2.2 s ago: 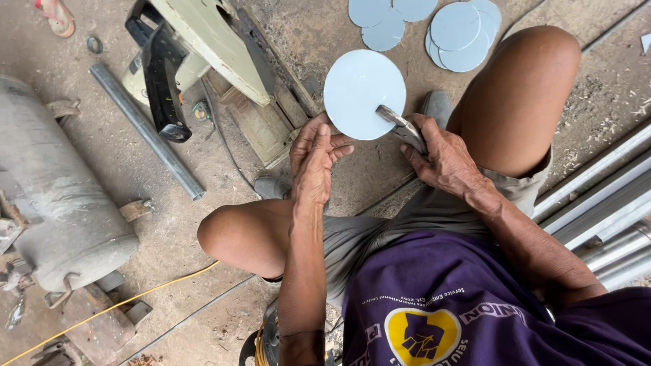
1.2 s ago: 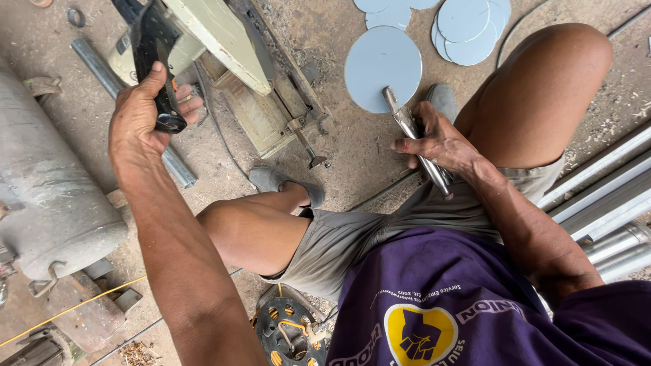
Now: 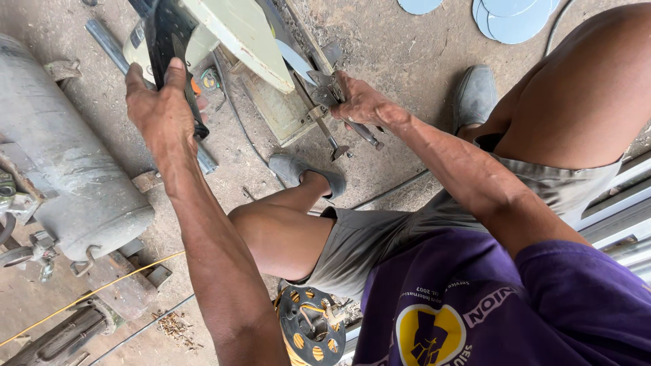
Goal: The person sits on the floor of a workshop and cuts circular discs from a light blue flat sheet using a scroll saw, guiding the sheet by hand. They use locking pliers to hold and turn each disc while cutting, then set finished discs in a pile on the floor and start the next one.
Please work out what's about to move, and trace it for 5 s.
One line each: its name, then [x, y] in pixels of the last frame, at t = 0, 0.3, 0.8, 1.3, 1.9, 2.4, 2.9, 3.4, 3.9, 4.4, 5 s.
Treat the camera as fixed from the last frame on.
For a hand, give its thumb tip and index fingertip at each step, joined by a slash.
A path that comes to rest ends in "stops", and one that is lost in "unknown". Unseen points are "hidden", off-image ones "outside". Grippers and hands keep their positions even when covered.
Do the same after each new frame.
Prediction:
metal locking pliers: [338, 104] [330, 78] [333, 77] [334, 59] [340, 46] [359, 75] [325, 52] [362, 71] [344, 61] [361, 58] [389, 79]
light blue disc: [297, 63] [303, 38] [304, 40] [312, 21] [319, 12] [316, 55] [310, 21] [319, 45] [313, 39] [321, 27] [331, 37]
left hand: [178, 63]/[136, 65] [177, 55]/[141, 57] [183, 53]/[150, 54] [184, 53]/[153, 53] [181, 50]/[155, 50] [188, 53]/[159, 51] [182, 54]/[157, 56] [177, 55]/[160, 58] unknown
right hand: [336, 111]/[333, 88] [331, 90]/[333, 62] [337, 95]/[340, 58] [338, 85]/[342, 47] [342, 69]/[343, 33] [358, 78]/[348, 64] [321, 71]/[332, 33] [364, 83]/[353, 72] [342, 78]/[347, 57] [353, 63]/[357, 52] [382, 92]/[383, 73]

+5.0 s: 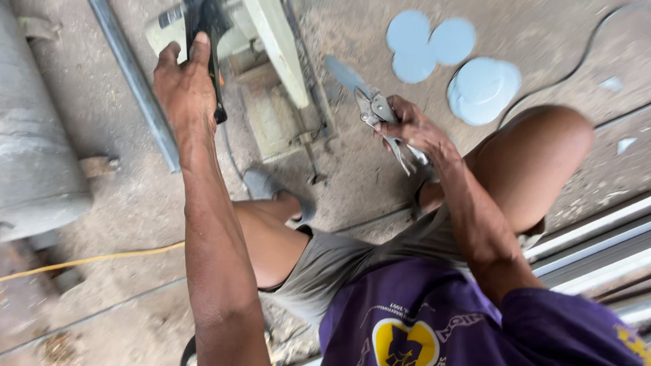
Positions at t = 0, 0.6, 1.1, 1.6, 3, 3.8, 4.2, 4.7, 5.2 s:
metal locking pliers: [384, 122] [494, 125] [431, 133] [411, 135] [370, 92] [355, 73] [345, 64] [432, 44] [387, 154]
light blue disc: [345, 75] outside [396, 38] [382, 61] [337, 51] [316, 72] [313, 60] outside [362, 73]
left hand: [204, 34]/[171, 42] [201, 35]/[155, 22] [336, 51]/outside [287, 49]/[291, 36] [215, 52]/[171, 40] [212, 77]/[178, 55] [215, 70]/[183, 52] [207, 38]/[157, 33] [374, 175]/[381, 167]
right hand: [377, 131]/[380, 117] [492, 144]/[481, 104] [434, 152]/[413, 118] [409, 156]/[393, 118] [360, 104]/[363, 99] [358, 89]/[361, 89] [358, 82]/[357, 76] [414, 62]/[414, 52] [382, 161]/[385, 164]

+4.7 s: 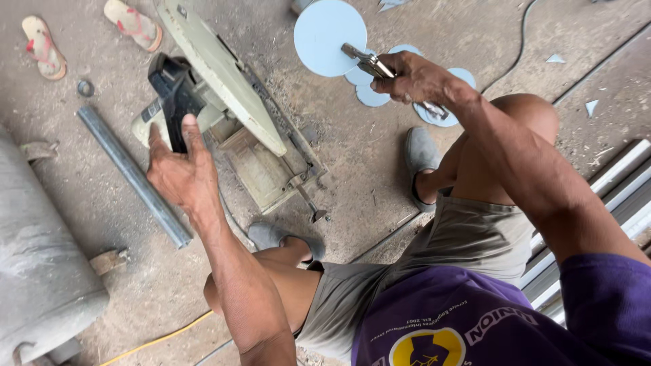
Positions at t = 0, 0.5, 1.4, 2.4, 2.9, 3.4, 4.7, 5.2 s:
metal locking pliers: [380, 69] [371, 171] [443, 130] [434, 143] [419, 146] [411, 158] [390, 218] [395, 216]
light blue disc: [331, 38] [331, 109] [446, 96] [439, 106] stops
light blue disc: [359, 73] [359, 73] [359, 73] [359, 73] [359, 73] [365, 61] [319, 155] [327, 167]
left hand: [188, 115]/[146, 123] [365, 194]/[371, 186] [429, 130]/[429, 147] [398, 126]/[397, 151] [364, 77]/[360, 87] [363, 63]/[357, 68] [326, 172]/[314, 166] [322, 183]/[316, 175]
right hand: [370, 87]/[368, 79] [366, 178]/[372, 180] [442, 142]/[431, 158] [429, 141]/[406, 144] [416, 145]/[400, 150] [404, 155]/[402, 164] [384, 234]/[378, 220] [387, 234]/[384, 218]

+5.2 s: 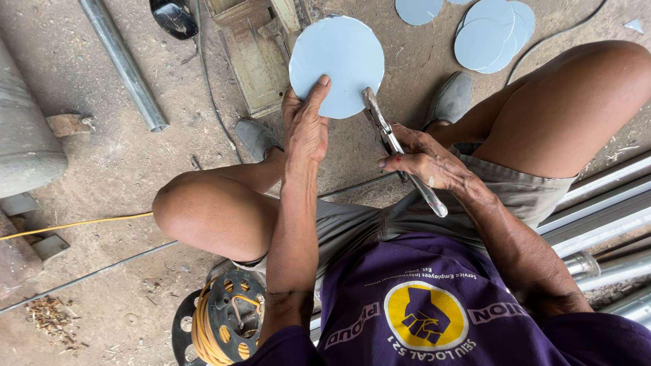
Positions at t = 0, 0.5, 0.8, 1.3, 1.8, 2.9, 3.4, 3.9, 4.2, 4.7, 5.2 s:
metal locking pliers: [397, 147] [408, 152] [406, 152] [403, 150] [400, 134] [404, 125] [430, 99] [429, 102] [430, 103] [435, 104] [430, 102]
light blue disc: [337, 67] [330, 71] [336, 81] [341, 87] [351, 84] [370, 62] [443, 17] [435, 21] [444, 23] [455, 39] [443, 35]
left hand: [325, 83]/[320, 72] [314, 75]/[312, 69] [321, 78]/[322, 72] [334, 80]/[330, 79] [294, 62]/[314, 94] [318, 93]/[340, 92] [438, 178]/[421, 149] [402, 169]/[379, 156] outside outside outside
right hand: [382, 164]/[383, 147] [394, 170]/[393, 152] [392, 173]/[385, 125] [393, 170]/[390, 134] [391, 150]/[394, 127] [391, 140]/[399, 137] [405, 108]/[415, 131] [411, 107]/[406, 116] [415, 107]/[407, 111] [419, 104]/[417, 117] [414, 112]/[413, 107]

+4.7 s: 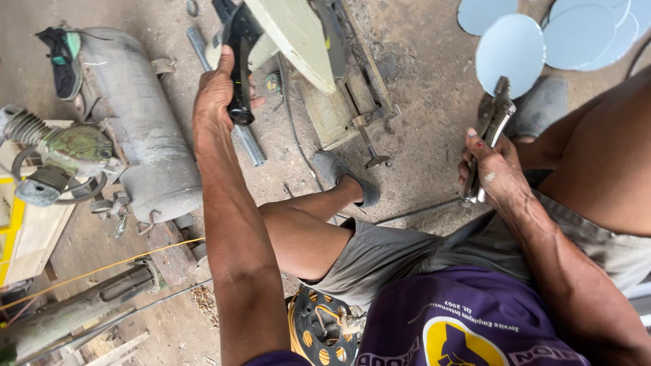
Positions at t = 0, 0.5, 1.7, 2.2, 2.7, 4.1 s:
metal locking pliers: [490, 130] [484, 129] [371, 85] [368, 76] [378, 83] [380, 80]
light blue disc: [510, 56] [495, 55] [366, 35] [359, 29] [362, 35] [362, 37]
left hand: [227, 46]/[247, 71] [239, 63]/[254, 83] [265, 79]/[244, 83] stops
right hand: [469, 132]/[472, 145] [463, 143]/[465, 135] [363, 92]/[373, 95] [362, 89]/[368, 87] [381, 106]/[379, 96] [380, 98]/[384, 90]

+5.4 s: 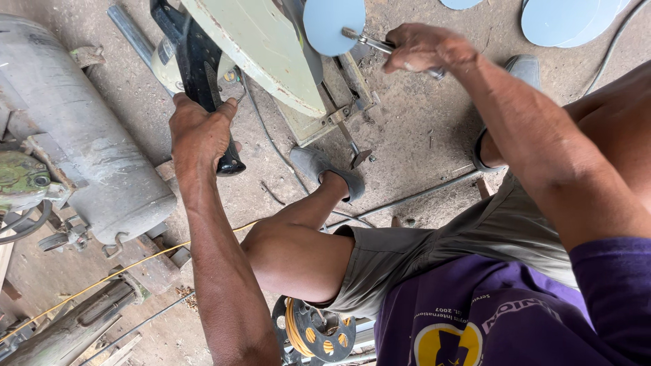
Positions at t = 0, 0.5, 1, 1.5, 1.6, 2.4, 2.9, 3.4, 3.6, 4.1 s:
metal locking pliers: [384, 47] [339, 69] [341, 72] [352, 70] [354, 71] [379, 49] [383, 47] [384, 44] [385, 40] [351, 60]
left hand: [234, 101]/[203, 102] [232, 103]/[203, 104] [232, 102]/[204, 104] [233, 102]/[202, 103] [232, 103]/[202, 104] [232, 103]/[196, 101] [232, 104]/[183, 99] [234, 103]/[203, 103] stops
right hand: [381, 72]/[388, 70] [331, 90]/[331, 76] [342, 92]/[348, 82] [351, 93]/[352, 72] [356, 95]/[358, 74] [390, 70]/[384, 55] [393, 69]/[393, 48] [398, 67]/[397, 47] [402, 63]/[401, 44] [356, 89]/[352, 72]

